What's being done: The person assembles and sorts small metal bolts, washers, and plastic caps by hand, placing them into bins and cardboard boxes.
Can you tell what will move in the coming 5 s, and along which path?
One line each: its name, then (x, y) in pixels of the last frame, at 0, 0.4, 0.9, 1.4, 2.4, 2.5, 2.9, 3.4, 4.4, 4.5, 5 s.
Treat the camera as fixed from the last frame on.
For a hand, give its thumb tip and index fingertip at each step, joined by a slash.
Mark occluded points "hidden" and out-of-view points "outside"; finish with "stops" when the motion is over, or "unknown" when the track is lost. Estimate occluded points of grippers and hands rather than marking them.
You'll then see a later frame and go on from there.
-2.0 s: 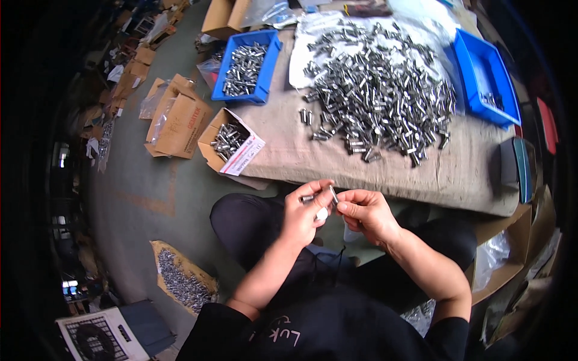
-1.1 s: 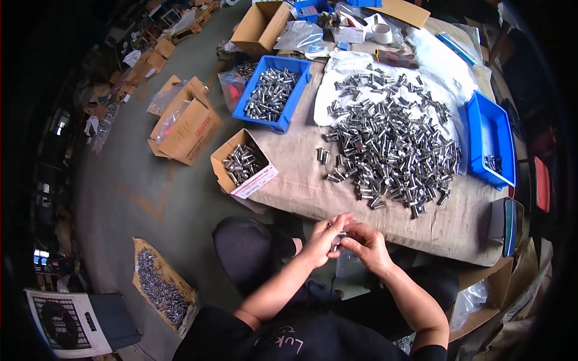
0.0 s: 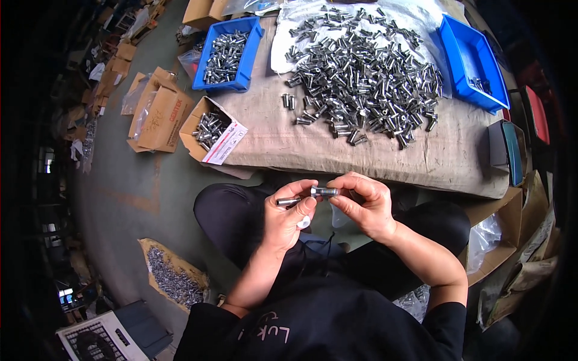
handful of steel bolts: (293, 208) (290, 207) (291, 209) (296, 204) (310, 202) (311, 202) (314, 202) (41, 90) (304, 208) (303, 213) (308, 216)
steel bolt: (324, 191) (325, 192) (326, 192) (328, 190) (342, 179) (343, 178) (346, 174) (348, 172) (354, 175) (351, 177) (347, 173)
left hand: (313, 200)/(314, 181) (315, 202)/(311, 181) (317, 205)/(314, 186) (318, 199)/(321, 183) (336, 201)/(334, 199) (335, 198)/(332, 193) (312, 180)/(330, 182) unknown
right hand: (334, 199)/(331, 187) (333, 199)/(327, 184) (335, 194)/(328, 181) (336, 195)/(331, 180) (325, 201)/(327, 195) (327, 195)/(329, 192) (351, 165)/(353, 169) (352, 163)/(354, 167) (354, 168)/(356, 171) (351, 172)/(351, 171) (348, 165)/(349, 169)

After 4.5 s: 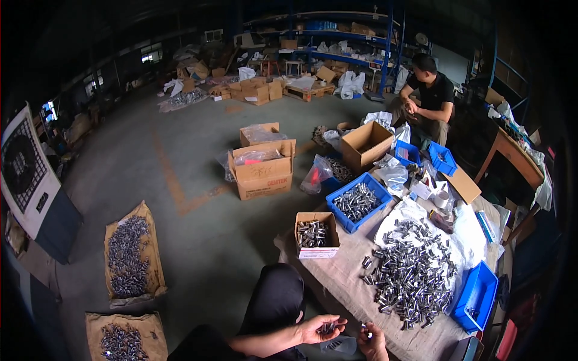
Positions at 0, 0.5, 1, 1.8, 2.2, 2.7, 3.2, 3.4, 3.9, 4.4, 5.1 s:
handful of steel bolts: (328, 328) (330, 331) (339, 328) (343, 329) (342, 329) (344, 328) (344, 326) (344, 326) (345, 321) (347, 316) (349, 316)
left hand: (337, 316)/(345, 321) (337, 321)/(348, 324) (355, 313)/(357, 320) (358, 315)/(356, 322) (357, 316)/(357, 321) (357, 315)/(359, 317) (357, 313)/(359, 315) (357, 313)/(359, 314) (356, 320)/(358, 316) (357, 318)/(361, 311) (358, 322)/(363, 312)

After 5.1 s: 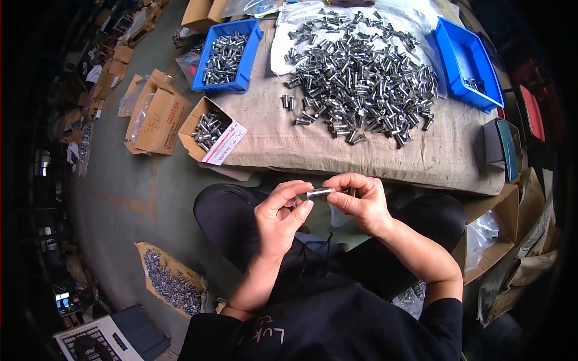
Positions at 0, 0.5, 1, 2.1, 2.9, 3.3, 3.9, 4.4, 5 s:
handful of steel bolts: (290, 204) (292, 201) (305, 210) (293, 206) (294, 208) (293, 208) (305, 215) hidden hidden
left hand: (311, 202)/(307, 183) (311, 202)/(308, 183) (298, 185)/(314, 178) (313, 206)/(306, 189) (312, 208)/(309, 192) (305, 204)/(306, 188) (304, 187)/(307, 180) (306, 194)/(305, 180) (306, 198)/(308, 184)
right hand: (329, 197)/(326, 186) (329, 199)/(327, 185) (326, 199)/(328, 200) (329, 195)/(322, 188) (329, 199)/(322, 188) (331, 195)/(324, 187) (316, 204)/(312, 204) (323, 203)/(321, 190) (327, 199)/(320, 187)

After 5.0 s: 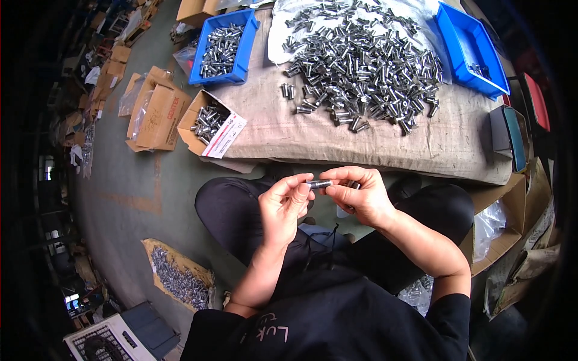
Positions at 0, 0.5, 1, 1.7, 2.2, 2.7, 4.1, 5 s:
left hand: (308, 189)/(310, 174) (315, 195)/(311, 181) (308, 188)/(313, 181) (312, 194)/(311, 184) (281, 172)/(300, 156) (296, 181)/(308, 157) (313, 195)/(308, 178) (304, 180)/(303, 157)
right hand: (330, 190)/(323, 178) (331, 187)/(325, 176) (332, 185)/(325, 175) (332, 186)/(324, 174) (327, 193)/(327, 195) (323, 194)/(317, 190) (331, 190)/(326, 176) (325, 188)/(320, 184)

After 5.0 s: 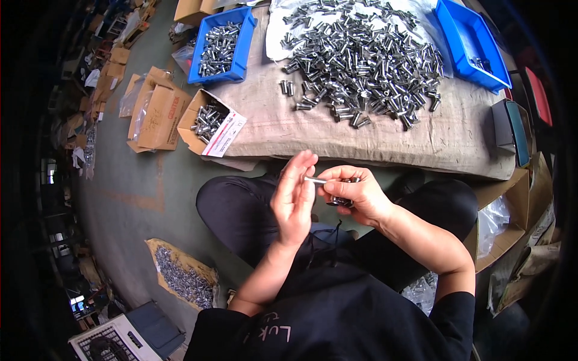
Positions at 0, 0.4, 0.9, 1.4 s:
steel bolt: (315, 180) (319, 179) (322, 179) (340, 177)
left hand: (304, 177)/(303, 154) (307, 183)/(307, 171) (312, 185)/(310, 173) (326, 186)/(325, 168)
right hand: (327, 185)/(321, 181) (330, 185)/(325, 177) (332, 182)/(327, 174) (350, 167)/(341, 168)

